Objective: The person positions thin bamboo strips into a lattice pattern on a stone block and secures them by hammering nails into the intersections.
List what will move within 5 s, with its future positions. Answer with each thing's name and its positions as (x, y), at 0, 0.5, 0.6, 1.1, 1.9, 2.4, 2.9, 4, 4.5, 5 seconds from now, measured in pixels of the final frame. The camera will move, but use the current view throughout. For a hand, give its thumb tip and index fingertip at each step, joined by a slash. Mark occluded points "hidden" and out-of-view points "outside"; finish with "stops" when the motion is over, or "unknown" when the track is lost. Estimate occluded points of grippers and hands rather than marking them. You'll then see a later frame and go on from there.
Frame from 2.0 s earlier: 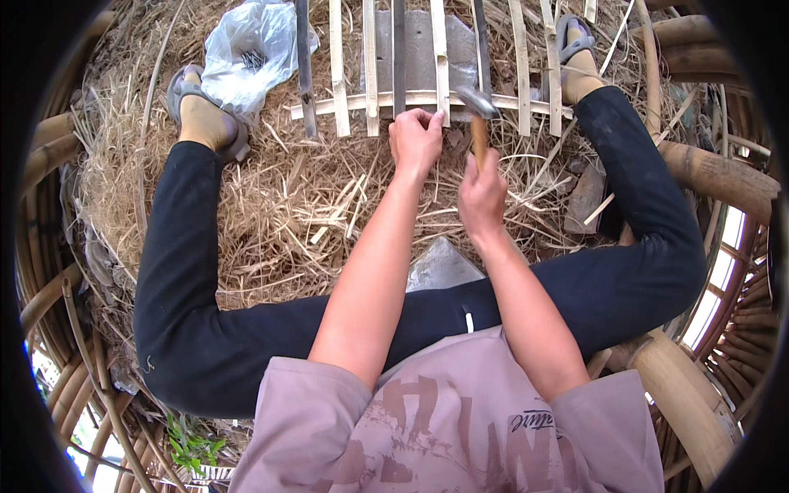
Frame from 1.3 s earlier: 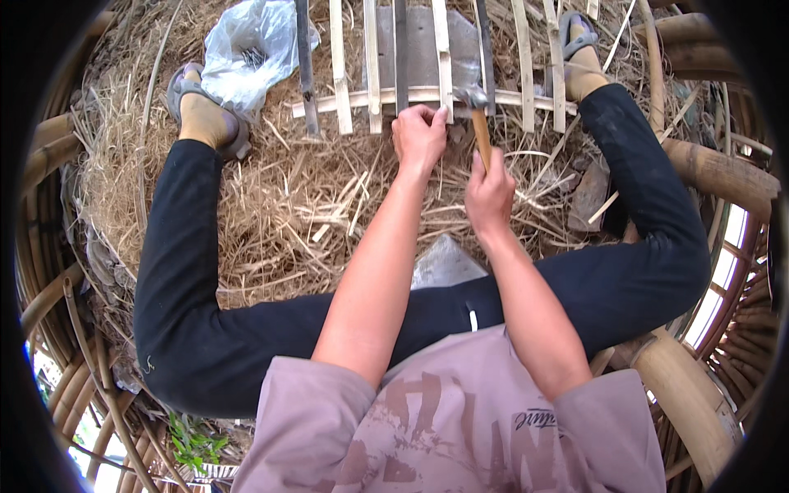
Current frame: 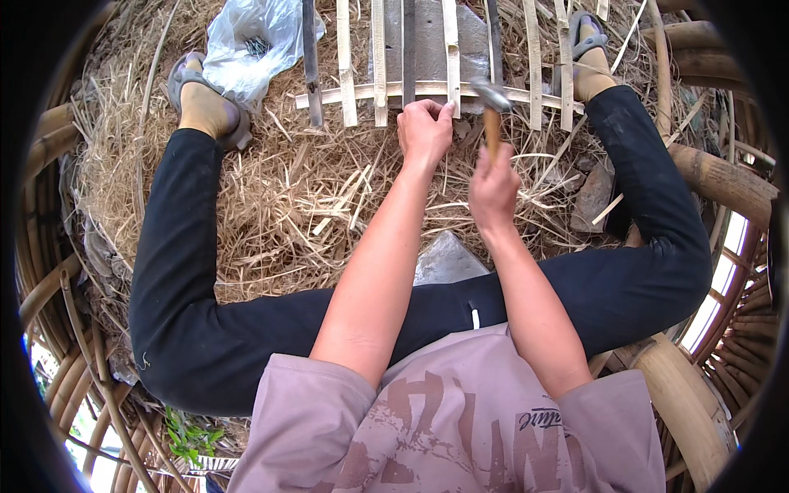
wooden-handled hammer: (492, 131) (507, 131) (498, 132) (487, 130) (487, 120) (502, 118) (497, 126) (499, 113) (732, 165) (764, 217)
right hand: (485, 146)/(489, 152) (496, 145)/(500, 146) (487, 147)/(493, 147) (478, 146)/(485, 151) (479, 140)/(485, 147) (487, 140)/(494, 145) (484, 139)/(493, 145) (492, 135)/(496, 146) (720, 179)/(702, 178) (758, 241)/(741, 218)

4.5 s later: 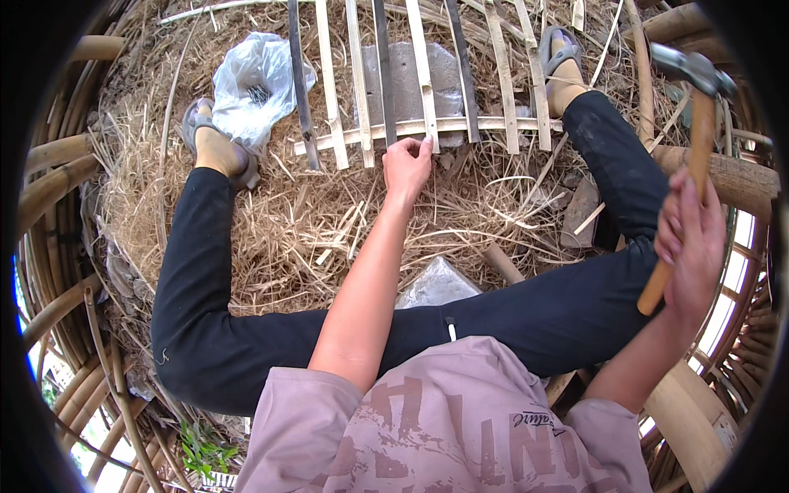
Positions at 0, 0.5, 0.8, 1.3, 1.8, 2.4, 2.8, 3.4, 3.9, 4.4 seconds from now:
wooden-handled hammer: (699, 158) (742, 205) (757, 225) (734, 206) (630, 122) (638, 147) (597, 146) (673, 180) (729, 207) (717, 181)
left hand: (429, 138)/(423, 151) (418, 144)/(416, 166) (398, 169)/(357, 180) (335, 108)/(306, 112) (332, 43)/(318, 46) (311, 38)/(298, 45) (311, 41)/(300, 42) (274, 105)/(265, 98) (261, 155)/(252, 148) (175, 92)/(175, 98)
right hand: (685, 176)/(668, 178) (737, 233)/(715, 213) (763, 261)/(746, 227) (758, 233)/(742, 204) (646, 131)/(591, 106) (651, 154)/(605, 131) (622, 149)/(557, 144) (696, 160)/(657, 156) (751, 245)/(734, 210) (751, 232)/(729, 196)

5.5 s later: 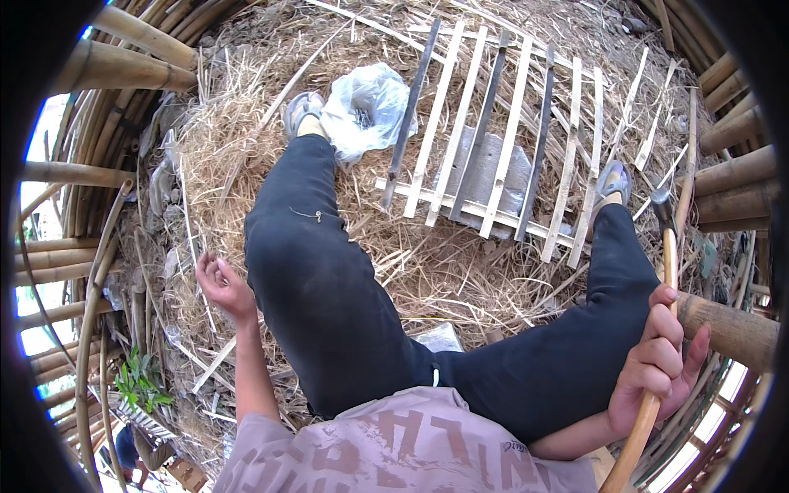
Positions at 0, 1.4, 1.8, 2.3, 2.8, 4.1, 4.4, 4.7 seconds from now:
wooden-handled hammer: (669, 296) (697, 280) (689, 289) (690, 283) (693, 287) (691, 349) (684, 371) (685, 374)
small bit of straw: (309, 214) (309, 214) (356, 231) hidden hidden hidden hidden hidden
left hand: (218, 262)/(207, 252) (350, 193)/(387, 189) (348, 230)/(357, 230) (332, 162)/(324, 169) (368, 134)/(360, 130) (312, 104)/(308, 100) (432, 146)/(426, 122) (456, 207)/(453, 205)
right hand: (704, 322)/(675, 286) (722, 348)/(697, 301) (718, 355)/(690, 299) (718, 331)/(685, 296) (723, 337)/(690, 290) (706, 378)/(698, 344) (700, 385)/(694, 354) (703, 386)/(697, 351)

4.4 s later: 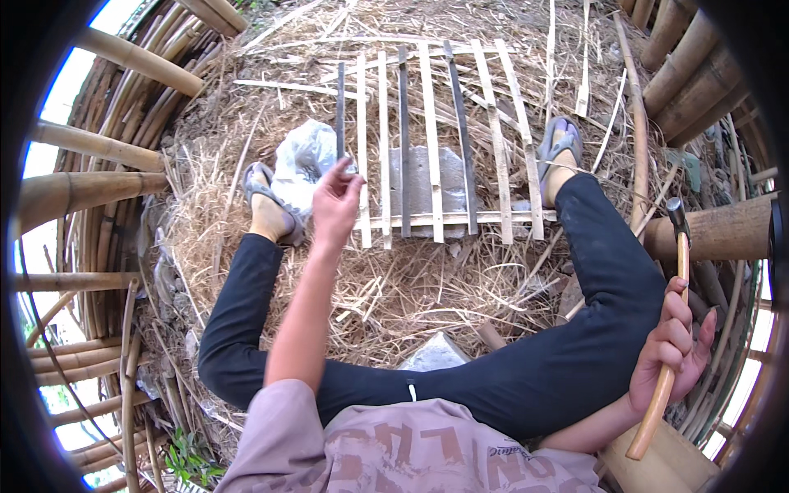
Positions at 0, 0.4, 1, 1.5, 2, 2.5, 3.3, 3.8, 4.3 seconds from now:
wooden-handled hammer: (682, 302) (687, 304) (689, 305) (684, 287) (689, 281) (688, 289) (694, 287) (694, 288) (689, 291)
left hand: (360, 179)/(350, 159) (410, 224)/(407, 223) (402, 217)/(399, 216) (401, 190)/(397, 193) (413, 225)/(411, 225) (371, 221)/(366, 221) (404, 233)/(399, 226) (404, 234)/(400, 228) (411, 239)/(407, 232)
right hand: (708, 310)/(686, 278) (714, 309)/(691, 273) (716, 308)/(697, 274) (709, 303)/(680, 260) (712, 296)/(685, 256) (711, 301)/(682, 258) (715, 308)/(688, 266) stops

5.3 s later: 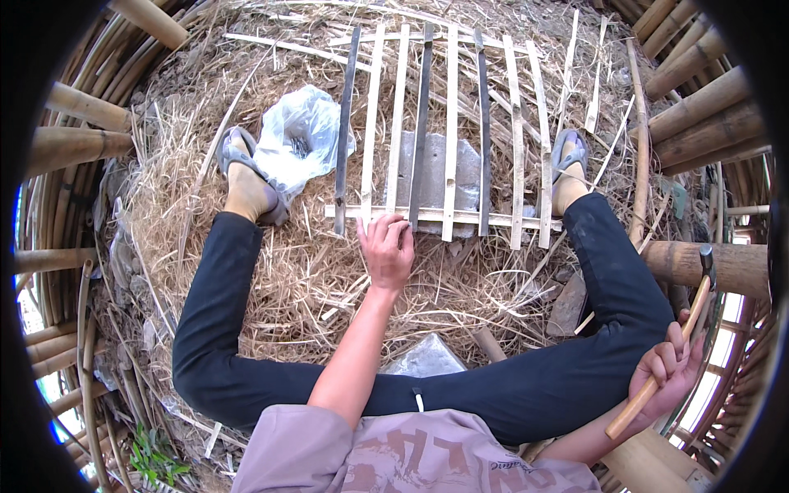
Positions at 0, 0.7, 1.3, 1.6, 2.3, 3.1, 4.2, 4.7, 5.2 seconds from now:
wooden-handled hammer: (685, 330) (569, 280) (551, 280) (522, 234) (506, 239) (487, 248) (483, 251) stops
left hand: (408, 229)/(406, 225) (402, 216)/(400, 208) (407, 226)/(403, 221) (406, 222)/(402, 217) (407, 224)/(404, 218) (412, 217)/(409, 213) (384, 214)/(379, 211) (376, 215)/(371, 213) (395, 222)/(391, 218)
right hand: (700, 335)/(686, 303) (580, 269)/(560, 258) (558, 269)/(542, 261) (489, 230)/(508, 233) (481, 232)/(495, 237) (463, 241)/(476, 246) (460, 244)/(471, 249) stops

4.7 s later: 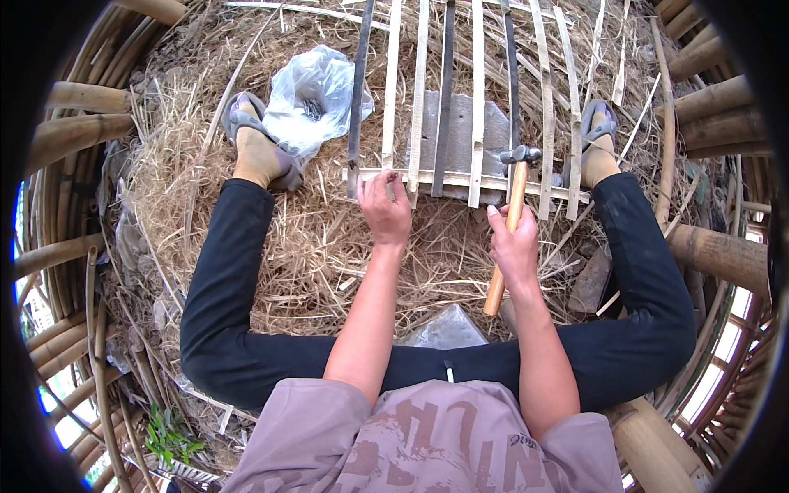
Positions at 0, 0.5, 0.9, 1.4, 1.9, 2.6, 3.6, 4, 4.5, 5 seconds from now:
left hand: (398, 177)/(393, 175) (420, 184)/(416, 180) (419, 181)/(415, 177) (423, 183)/(418, 178) (419, 183)/(416, 178) (420, 182)/(416, 178) (414, 181)/(410, 175) (437, 187)/(434, 182) (463, 200)/(461, 195) (474, 207)/(471, 201)

